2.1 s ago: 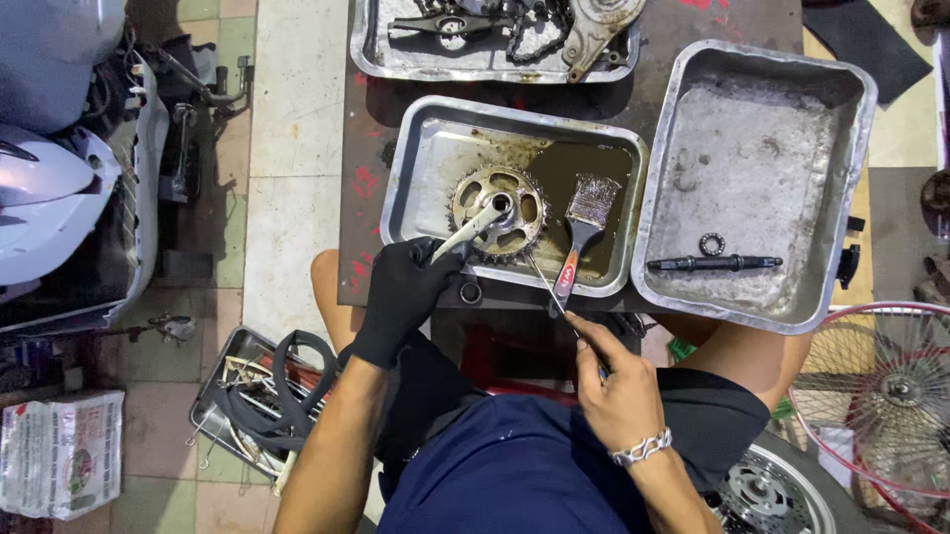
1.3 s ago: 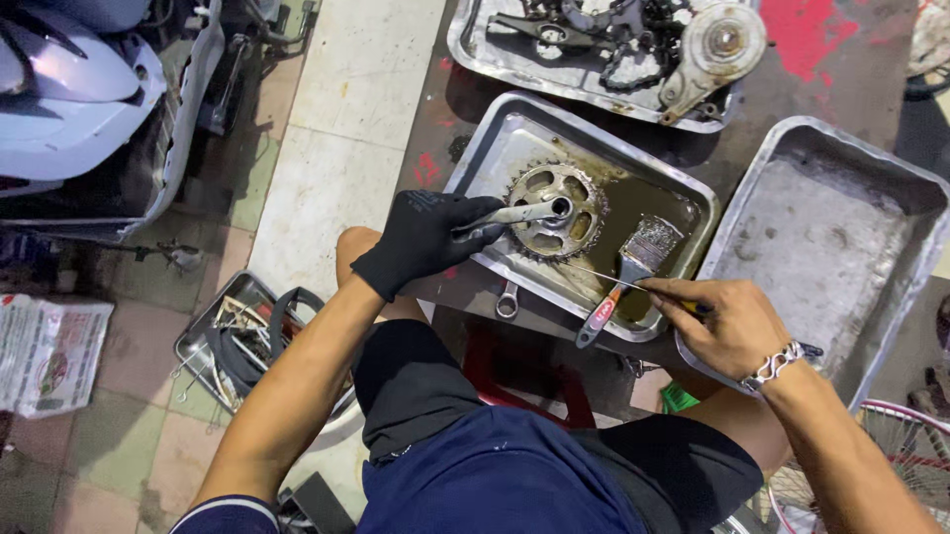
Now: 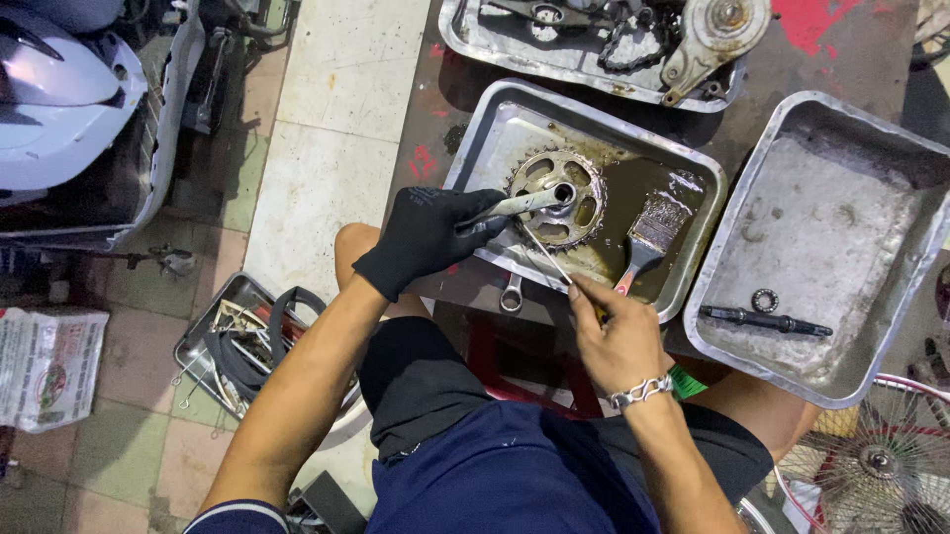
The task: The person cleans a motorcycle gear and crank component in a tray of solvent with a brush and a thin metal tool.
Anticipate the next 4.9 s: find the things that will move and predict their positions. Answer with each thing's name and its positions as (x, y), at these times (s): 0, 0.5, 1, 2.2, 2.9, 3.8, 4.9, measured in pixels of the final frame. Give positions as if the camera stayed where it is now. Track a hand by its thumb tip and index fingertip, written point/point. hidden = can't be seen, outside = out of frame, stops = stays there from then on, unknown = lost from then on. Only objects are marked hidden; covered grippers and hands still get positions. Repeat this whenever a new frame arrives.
metal crank arm with toothed gear: (554, 197) (552, 196) (552, 196) (555, 184) (553, 194) (577, 198) (585, 197)
yellow-handled screwdriver: (572, 285) (574, 297) (547, 269) (599, 314) (776, 226) stops
paintbrush with dark and red handle: (641, 255) (641, 255) (641, 255) (641, 255) (641, 255) (676, 247) (624, 277)
left hand: (501, 225)/(500, 195) (499, 224)/(495, 195) (501, 223)/(497, 193) (509, 223)/(501, 197) (520, 249)/(506, 220) (545, 245)/(548, 243) (552, 245)/(535, 262)
right hand: (574, 291)/(577, 276) (578, 304)/(583, 285) (553, 293)/(549, 265) (600, 335)/(598, 303) (669, 293)/(672, 246) (662, 233)/(672, 230) (623, 271)/(625, 272)

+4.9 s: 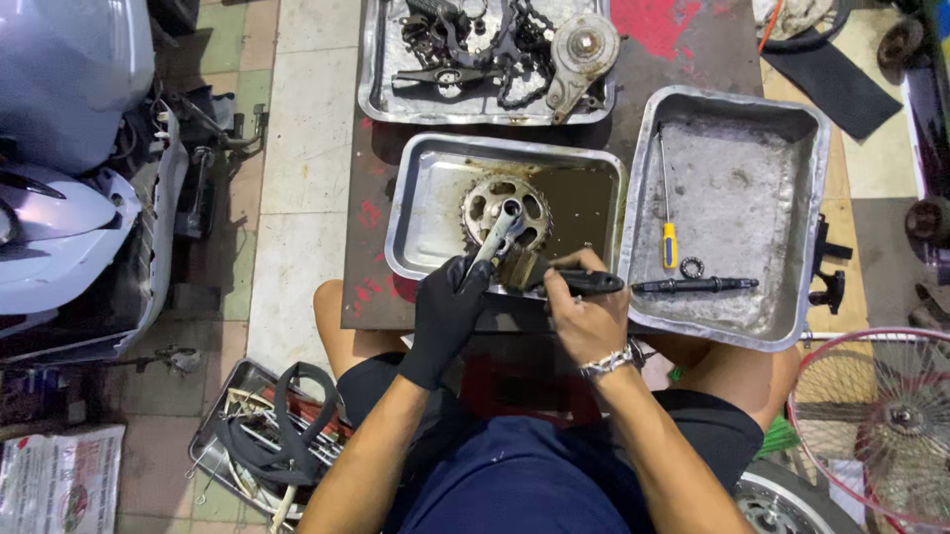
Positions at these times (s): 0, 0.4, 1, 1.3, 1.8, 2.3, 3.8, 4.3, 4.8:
metal crank arm with toothed gear: (506, 218) (507, 216) (505, 197) (486, 181) (507, 215) (520, 225) stops
paintbrush with dark and red handle: (557, 277) (552, 270) (661, 253) (629, 245) (584, 207) (603, 208) (586, 235) (593, 243) (590, 252)
left hand: (488, 263)/(480, 282) (484, 261)/(473, 289) (434, 198)/(445, 187) (399, 149)/(426, 142) (500, 113)/(501, 136) (541, 123)/(540, 149) (520, 124)/(522, 147) stops
right hand: (552, 272)/(557, 272) (541, 261)/(542, 261) (636, 242)/(639, 238) (624, 235)/(633, 228) (576, 200)/(580, 196) (590, 199)/(592, 201) (580, 239)/(580, 224) (587, 247)/(590, 233) (580, 254)/(585, 243)

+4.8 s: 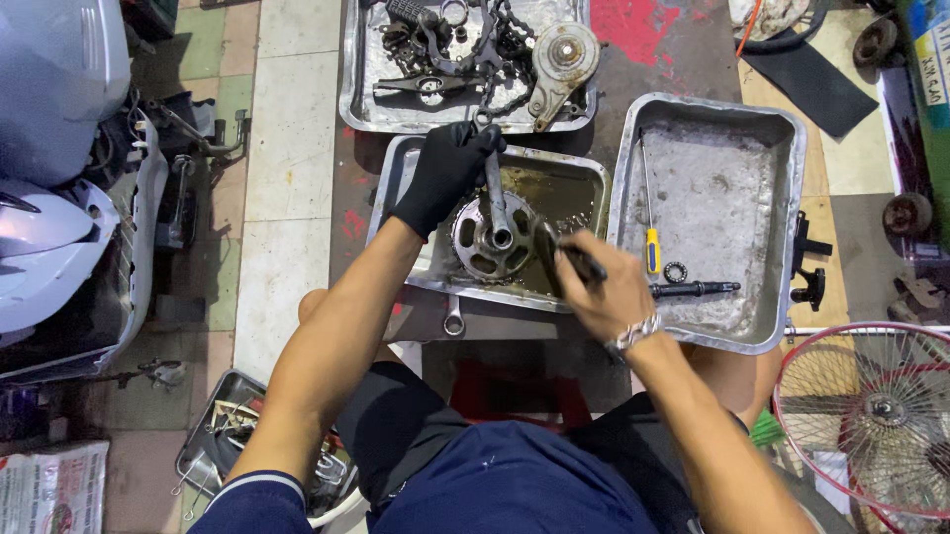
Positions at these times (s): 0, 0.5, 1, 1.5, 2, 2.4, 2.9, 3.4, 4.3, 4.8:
metal crank arm with toothed gear: (496, 230) (491, 227) (485, 233) (486, 233) (493, 218) (507, 224) (522, 210) (523, 208) (511, 201) (492, 220)
paintbrush with dark and red handle: (568, 254) (575, 261) (577, 223) (566, 237) (596, 248) (551, 279) (552, 268) (535, 264) (633, 261) (550, 203)
left hand: (494, 133)/(497, 155) (461, 134)/(472, 155) (456, 138)/(466, 159) (446, 143)/(454, 163) (402, 194)/(417, 197) (455, 227)/(456, 252) (472, 215)/(472, 239) (474, 218)/(469, 238) (441, 216)/(438, 224) (431, 253)/(430, 263)
right hand: (559, 255)/(564, 245) (561, 256)/(568, 253) (563, 214)/(566, 209) (552, 230)/(555, 223) (589, 236)/(594, 234) (547, 276)/(549, 276) (547, 261)/(548, 261) (524, 255)/(524, 255) (628, 256)/(635, 250) (540, 203)/(543, 194)

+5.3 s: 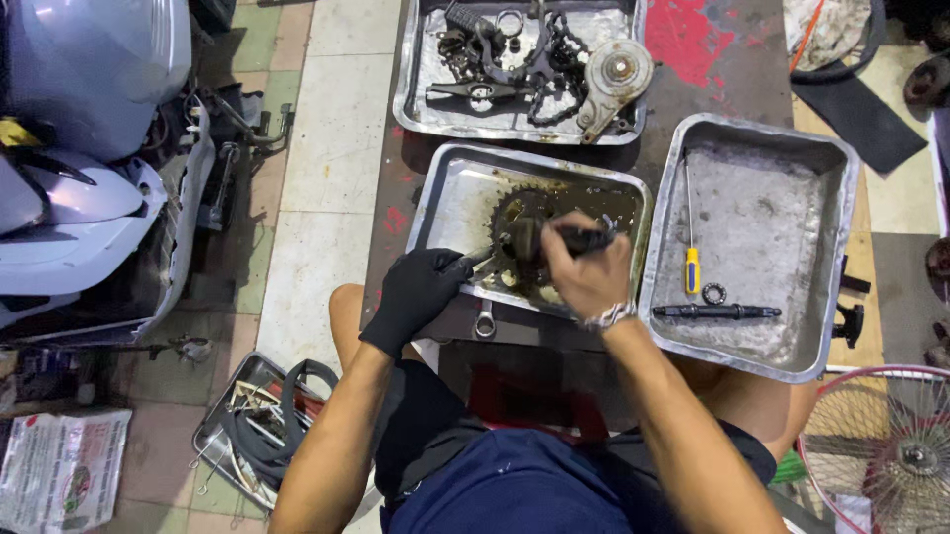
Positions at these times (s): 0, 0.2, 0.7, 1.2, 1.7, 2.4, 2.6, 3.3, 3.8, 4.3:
metal crank arm with toothed gear: (522, 236) (527, 233) (534, 240) (537, 244) (534, 247) (536, 241) (539, 240) (541, 243) (543, 237) (532, 245)
paintbrush with dark and red handle: (563, 239) (581, 228) (625, 212) (597, 251) (569, 242) (583, 248) (654, 215) (595, 221) (598, 221) (595, 195)
right hand: (547, 230)/(547, 230) (584, 212)/(583, 211) (613, 204)/(616, 204) (582, 247)/(583, 242) (562, 239)/(562, 240) (576, 240)/(581, 245) (635, 209)/(641, 210) (581, 215)/(580, 219) (590, 209)/(591, 212) (583, 186)/(587, 183)

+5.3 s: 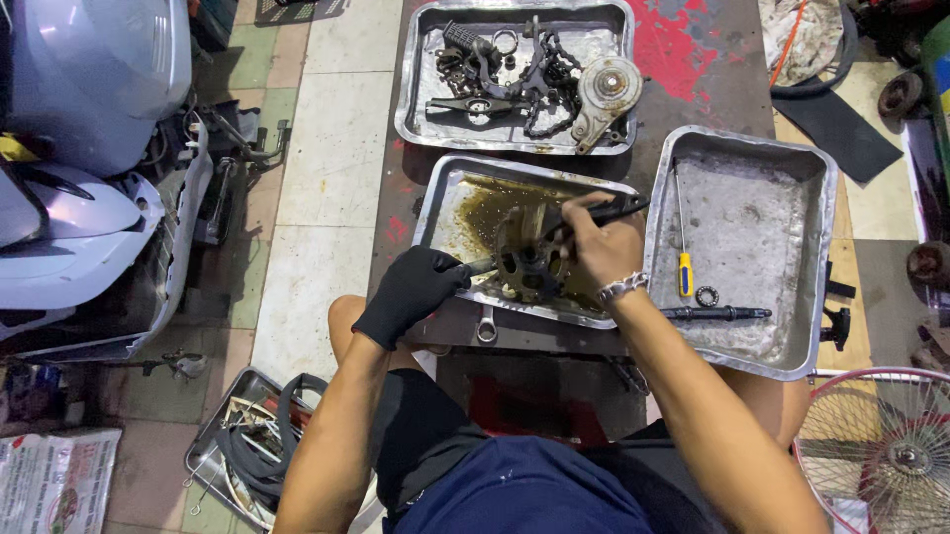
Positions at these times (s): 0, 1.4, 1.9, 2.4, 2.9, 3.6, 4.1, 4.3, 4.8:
paintbrush with dark and red handle: (582, 217) (647, 222) (589, 268) (601, 223) (583, 237) (577, 229) (582, 206) (580, 210) (635, 206)
right hand: (566, 204)/(561, 213) (628, 216)/(631, 219) (581, 254)/(578, 260) (592, 212)/(593, 214) (578, 223)/(576, 227) (563, 231)/(566, 225) (573, 215)/(571, 200) (574, 221)/(570, 205) (616, 208)/(630, 212)

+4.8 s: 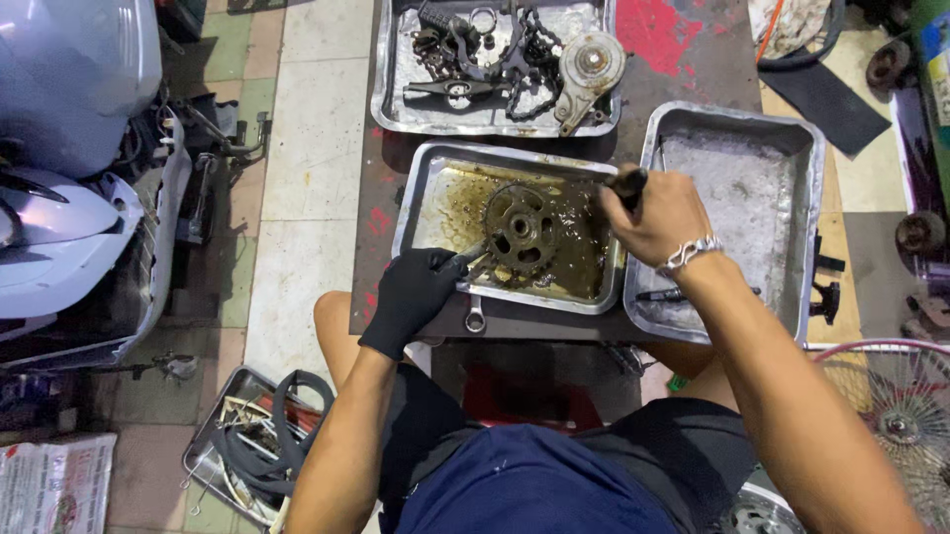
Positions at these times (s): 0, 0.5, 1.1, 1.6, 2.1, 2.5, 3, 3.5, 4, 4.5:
paintbrush with dark and red handle: (623, 188) (584, 268) (572, 261) (547, 261) (547, 268) (555, 268) (590, 260) (616, 189) (535, 219) (559, 212)
right hand: (604, 191)/(619, 195) (572, 253)/(571, 254) (557, 266)/(556, 254) (543, 270)/(539, 255) (542, 279)/(534, 262) (555, 281)/(542, 266) (586, 261)/(581, 247) (606, 176)/(620, 191) (524, 217)/(526, 213) (541, 208)/(544, 206)

